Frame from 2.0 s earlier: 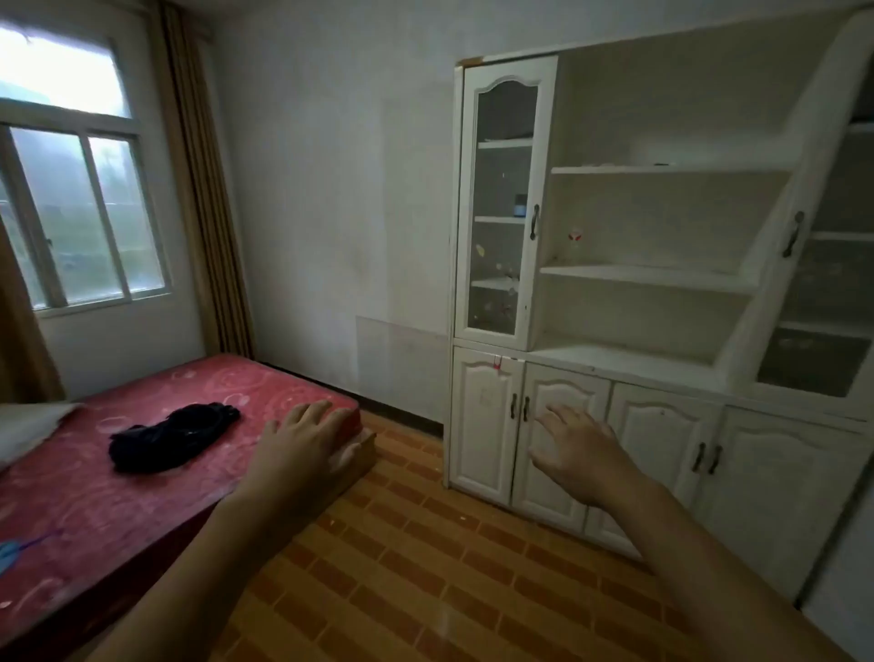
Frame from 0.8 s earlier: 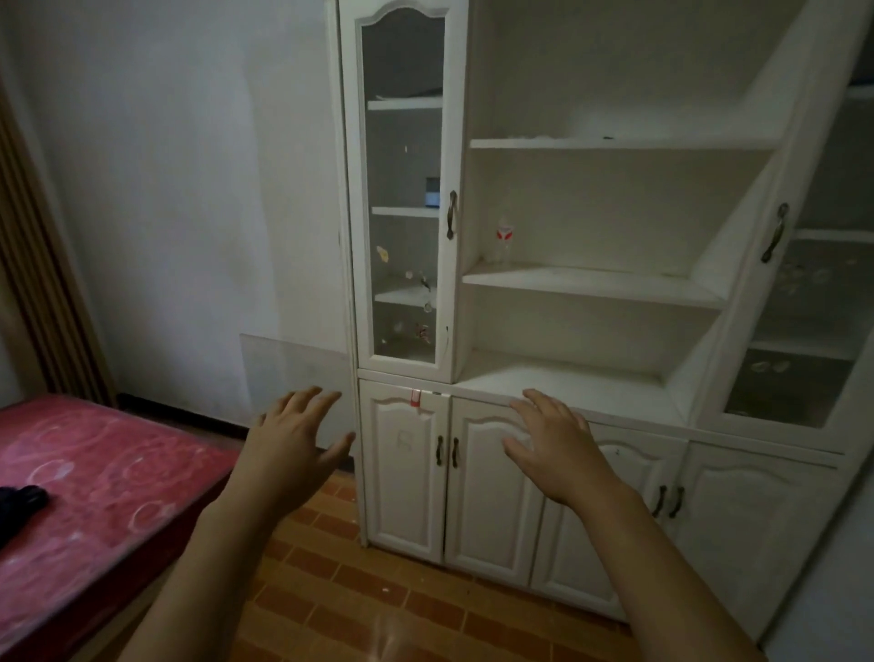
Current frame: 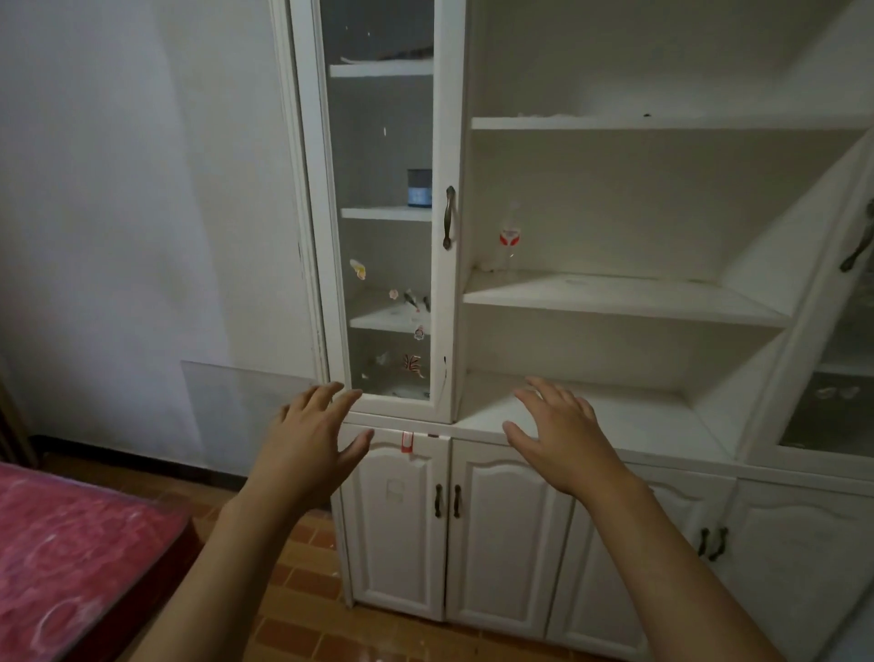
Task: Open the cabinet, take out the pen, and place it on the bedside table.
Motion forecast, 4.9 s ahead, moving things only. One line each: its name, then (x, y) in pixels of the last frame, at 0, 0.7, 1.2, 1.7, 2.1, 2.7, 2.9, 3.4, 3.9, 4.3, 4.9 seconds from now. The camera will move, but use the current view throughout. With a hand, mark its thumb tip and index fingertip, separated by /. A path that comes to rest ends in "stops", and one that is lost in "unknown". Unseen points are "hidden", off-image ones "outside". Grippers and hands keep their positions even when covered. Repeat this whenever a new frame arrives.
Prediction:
white glass-paneled cabinet door: (385, 188) (385, 188) (385, 188) (385, 188) (387, 193) (385, 194) (384, 195) (359, 193) (311, 196) (269, 194) (246, 198)
left hand: (375, 428)/(361, 385) (457, 323)/(439, 306) (463, 298)/(448, 282) (459, 255)/(443, 233) (454, 232)/(445, 228) (447, 232)/(440, 233) (441, 235)/(434, 233) (403, 242)/(395, 239) (337, 256)/(325, 250) (287, 297)/(269, 280) (233, 334)/(208, 309)
right hand: (507, 420)/(513, 386) (512, 323)/(512, 301) (504, 302)/(501, 287) (500, 296)/(500, 288) (498, 296)/(499, 287) (499, 294)/(499, 285) (499, 292)/(498, 284) (429, 282)/(423, 242) (358, 293)/(354, 234) (302, 306)/(291, 248) (257, 342)/(243, 285)

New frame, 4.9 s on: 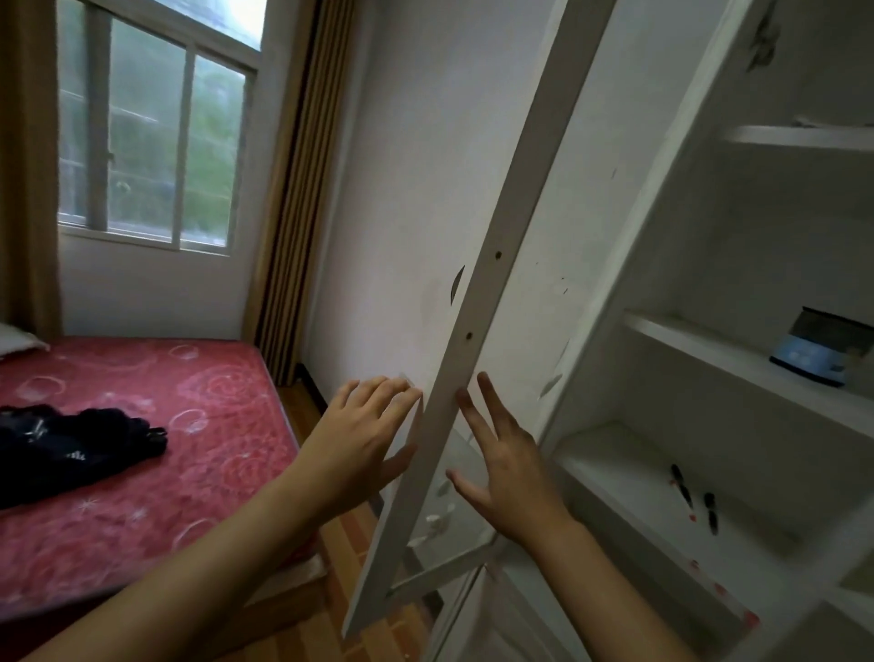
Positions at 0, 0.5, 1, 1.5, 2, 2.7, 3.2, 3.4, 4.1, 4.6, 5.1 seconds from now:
white glass-paneled cabinet door: (535, 266) (498, 425) stops
pair of clear pens with black caps: (612, 632) (612, 632) (612, 632) (612, 632) (612, 632) (568, 640) (557, 638) (553, 636) (550, 633) (548, 589) (563, 535)
left hand: (419, 446)/(413, 393) (455, 566)/(463, 510) (497, 600)/(501, 557) (549, 606)/(547, 574) (569, 625)/(564, 597) (570, 642)/(569, 617) (558, 644)/(556, 625) (554, 637)/(554, 621) (563, 634)/(553, 616) (563, 595)/(548, 583) (578, 542)/(567, 528)
right hand: (441, 468)/(469, 386) (471, 562)/(488, 500) (546, 643)/(564, 591) (589, 639)/(607, 608) (594, 633)/(618, 619) (588, 649)/(580, 635) (577, 643)/(568, 633) (577, 641)/(573, 626) (585, 645)/(580, 622) (594, 629)/(592, 599) (616, 573)/(613, 545)

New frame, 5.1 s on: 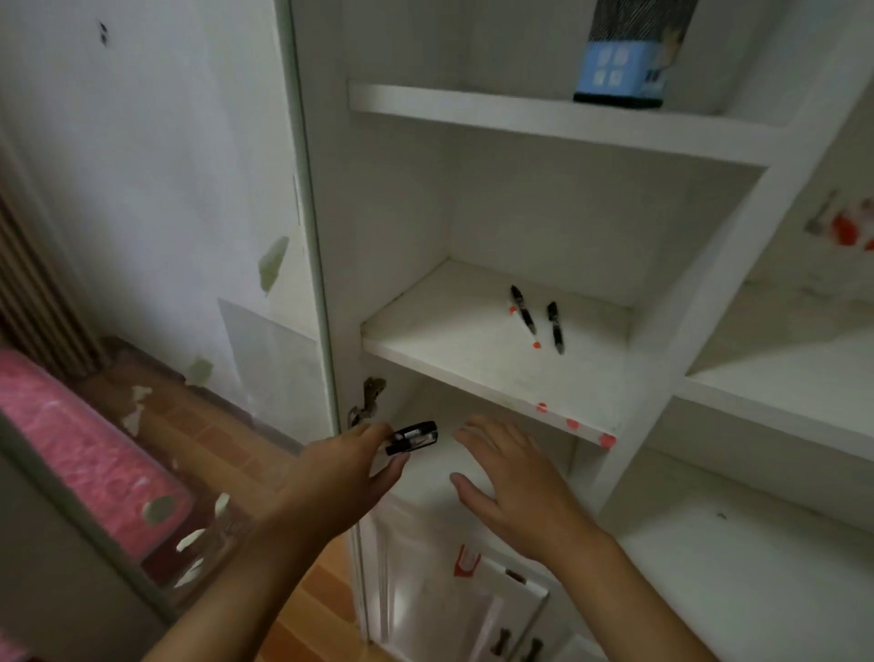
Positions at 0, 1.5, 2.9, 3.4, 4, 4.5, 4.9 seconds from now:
pair of clear pens with black caps: (397, 442) (389, 394) (365, 406) (366, 409) (348, 414) (352, 414) (356, 417)
bunch of two black pens and a white-and-red pen: (535, 321) (527, 315) (488, 322) (472, 320) (465, 338) (459, 347) (449, 352)
left hand: (408, 453)/(395, 437) (394, 403)/(387, 385) (378, 412)/(369, 401) (379, 413)/(371, 406) (359, 419)/(351, 416) (361, 417)/(354, 411) (367, 421)/(360, 413)
right hand: (457, 472)/(453, 429) (504, 325)/(520, 318) (480, 334)/(485, 325) (472, 329)/(469, 320) (455, 343)/(464, 322) (458, 350)/(461, 346) (429, 359)/(452, 349)

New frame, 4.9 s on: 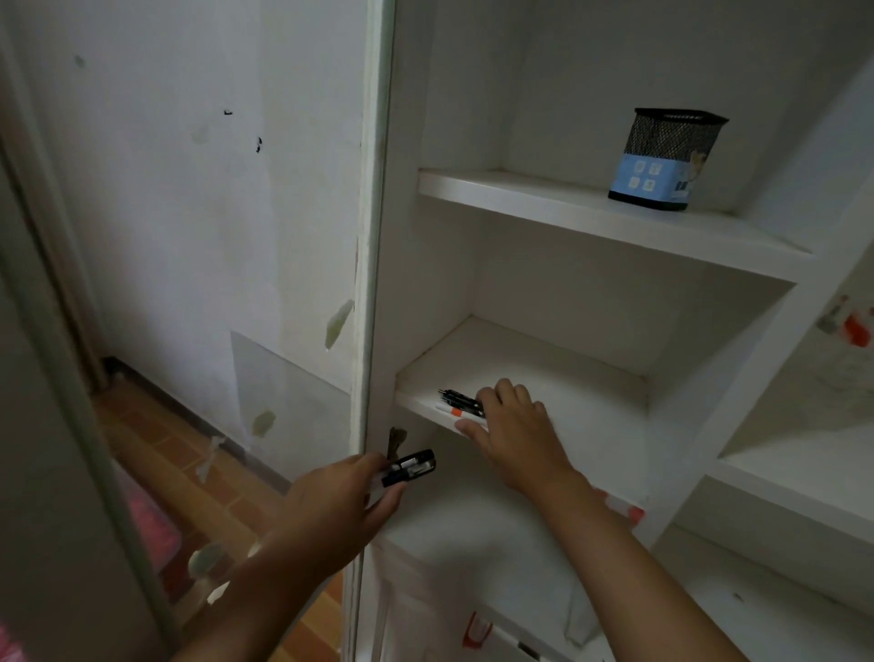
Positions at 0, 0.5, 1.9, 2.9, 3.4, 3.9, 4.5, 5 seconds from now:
pair of clear pens with black caps: (393, 472) (387, 473) outside hidden hidden hidden hidden hidden
bunch of two black pens and a white-and-red pen: (475, 410) (467, 417) outside hidden hidden hidden hidden hidden
left hand: (407, 478)/(396, 469) (399, 481)/(390, 469) outside unknown
right hand: (462, 417)/(481, 408) (461, 426)/(487, 424) outside unknown

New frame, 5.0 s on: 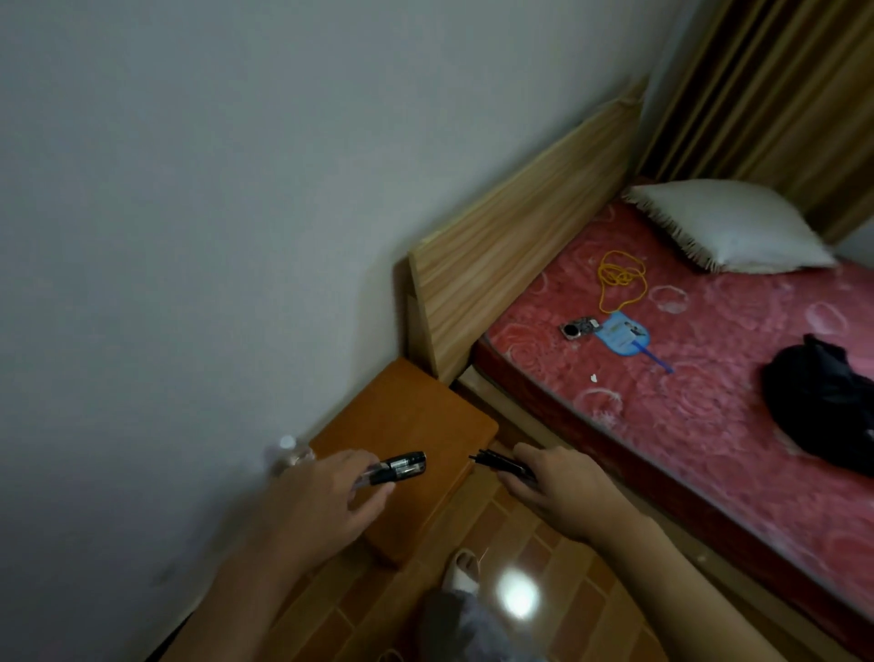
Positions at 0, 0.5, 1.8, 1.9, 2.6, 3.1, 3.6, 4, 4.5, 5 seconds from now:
pair of clear pens with black caps: (386, 471) (423, 392) (449, 425) (449, 426) (452, 428) (457, 425) stops
bunch of two black pens and a white-and-red pen: (509, 465) (496, 391) (459, 412) stops
left hand: (390, 480)/(386, 470) (429, 395)/(423, 392) (448, 423)/(455, 418) (448, 425)/(454, 419) (446, 425)/(455, 405) (451, 421)/(459, 403) (452, 415)/(461, 397) stops
right hand: (499, 471)/(518, 477) (490, 387)/(501, 395) (457, 410)/(463, 410) (458, 413)/(465, 409) (470, 416)/(470, 409) (462, 432)/(473, 413) (467, 422)/(477, 407) (476, 420)/(479, 412) (488, 431)/(486, 418) (468, 418)/(476, 410)

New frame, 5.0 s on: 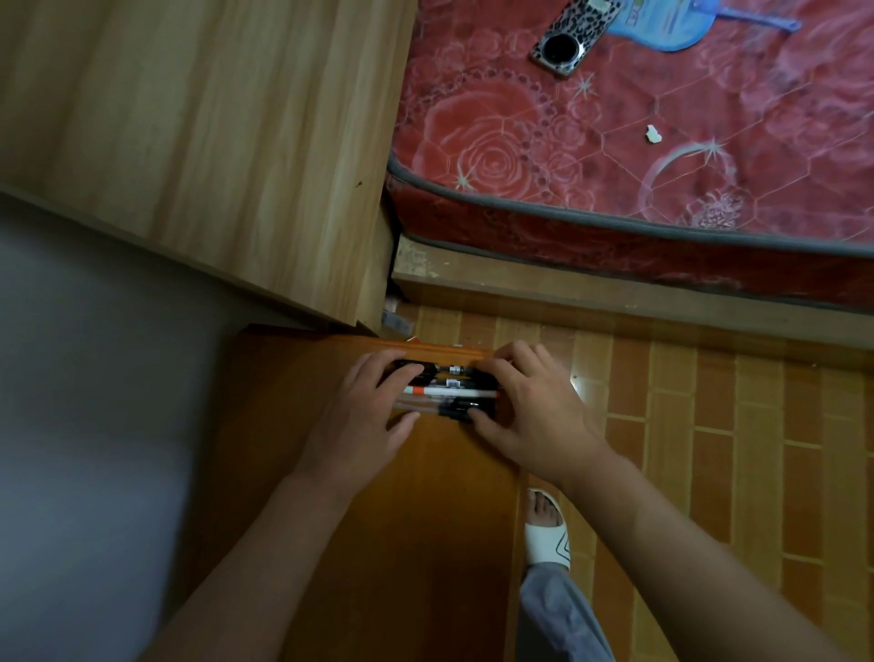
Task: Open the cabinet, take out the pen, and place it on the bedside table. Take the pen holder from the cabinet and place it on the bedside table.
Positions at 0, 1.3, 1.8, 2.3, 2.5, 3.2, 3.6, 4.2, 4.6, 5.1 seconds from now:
left hand: (415, 415)/(416, 364) (423, 410)/(413, 345) (542, 432)/(477, 297) unknown
right hand: (472, 408)/(476, 366) (506, 405)/(509, 337) (760, 445)/(756, 290) unknown

